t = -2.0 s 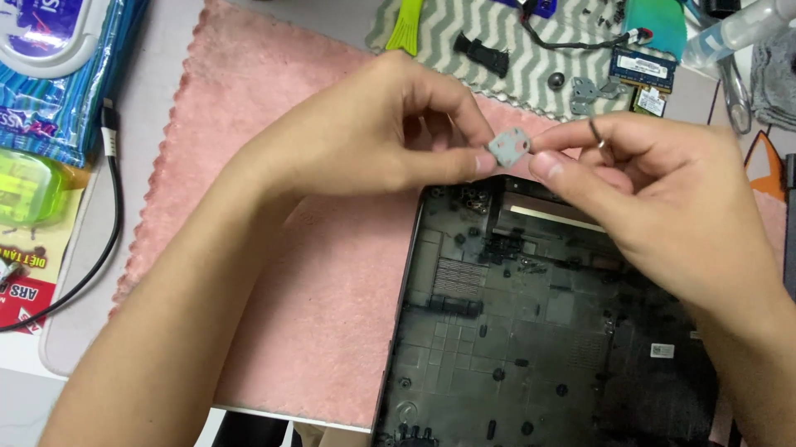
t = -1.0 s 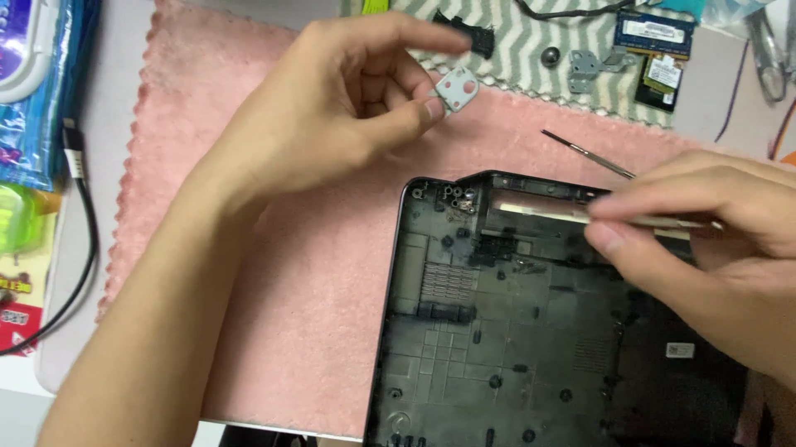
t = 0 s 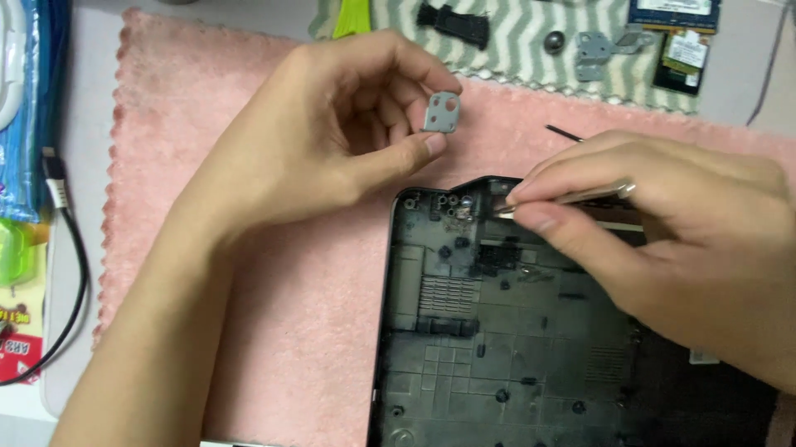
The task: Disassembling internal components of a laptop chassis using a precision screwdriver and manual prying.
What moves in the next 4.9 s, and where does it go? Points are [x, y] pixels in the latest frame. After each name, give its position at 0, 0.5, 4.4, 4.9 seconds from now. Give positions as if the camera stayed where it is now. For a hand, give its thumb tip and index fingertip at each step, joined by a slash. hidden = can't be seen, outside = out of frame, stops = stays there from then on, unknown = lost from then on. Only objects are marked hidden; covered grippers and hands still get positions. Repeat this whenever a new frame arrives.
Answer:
grey metal hinge bracket: [442, 112] [448, 125] hidden [447, 132]
silver precision screwdriver: [566, 199] outside hidden outside
left hand: [444, 147]/[457, 98] [455, 161]/[454, 116] [623, 283]/[610, 230] [625, 276]/[590, 269]
right hand: [517, 194]/[528, 192] outside unknown

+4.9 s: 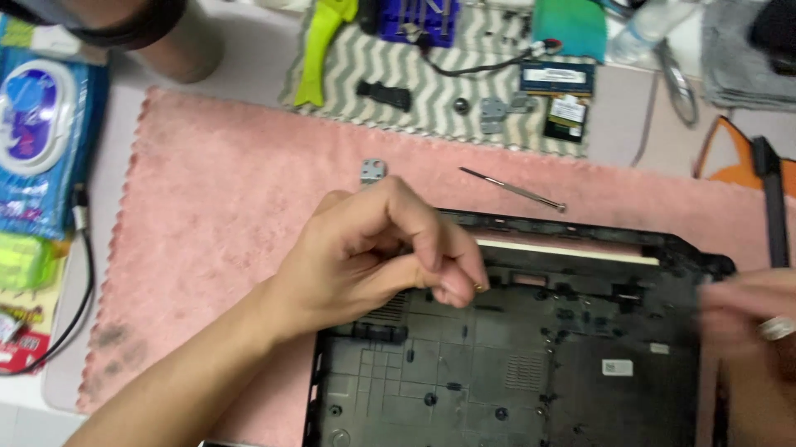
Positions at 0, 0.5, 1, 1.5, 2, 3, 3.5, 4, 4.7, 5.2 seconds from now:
silver precision screwdriver: [776, 328] [556, 385] [540, 323] [484, 192] [449, 65] [491, 25] [446, 21] [427, 7] outside outside
left hand: [450, 270]/[426, 265] [484, 301]/[459, 303] [487, 287]/[482, 234] [413, 191]/[420, 159] [352, 107]/[372, 95] [362, 118]/[375, 111] [365, 121]/[377, 117] [368, 126]/[380, 120] stops
right hand: [721, 304]/[703, 292] [521, 345]/[520, 318] [511, 292]/[513, 283] [438, 197]/[434, 165] [418, 73]/[411, 59] [458, 32]/outside [421, 40]/outside outside/[448, 1] outside outside

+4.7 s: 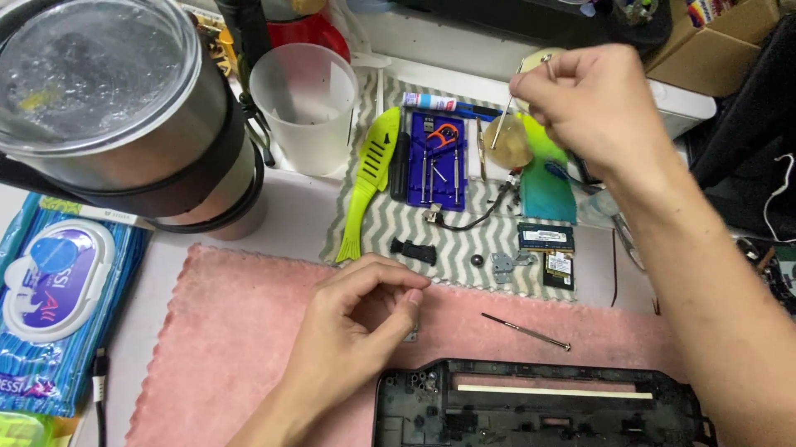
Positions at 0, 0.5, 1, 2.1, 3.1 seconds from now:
silver precision screwdriver: [502, 120] [444, 169] [439, 183] stops
right hand: [512, 83]/[521, 99] [445, 141]/[458, 163] [439, 159]/[457, 170] [441, 152]/[475, 141] [438, 135]/[460, 146]

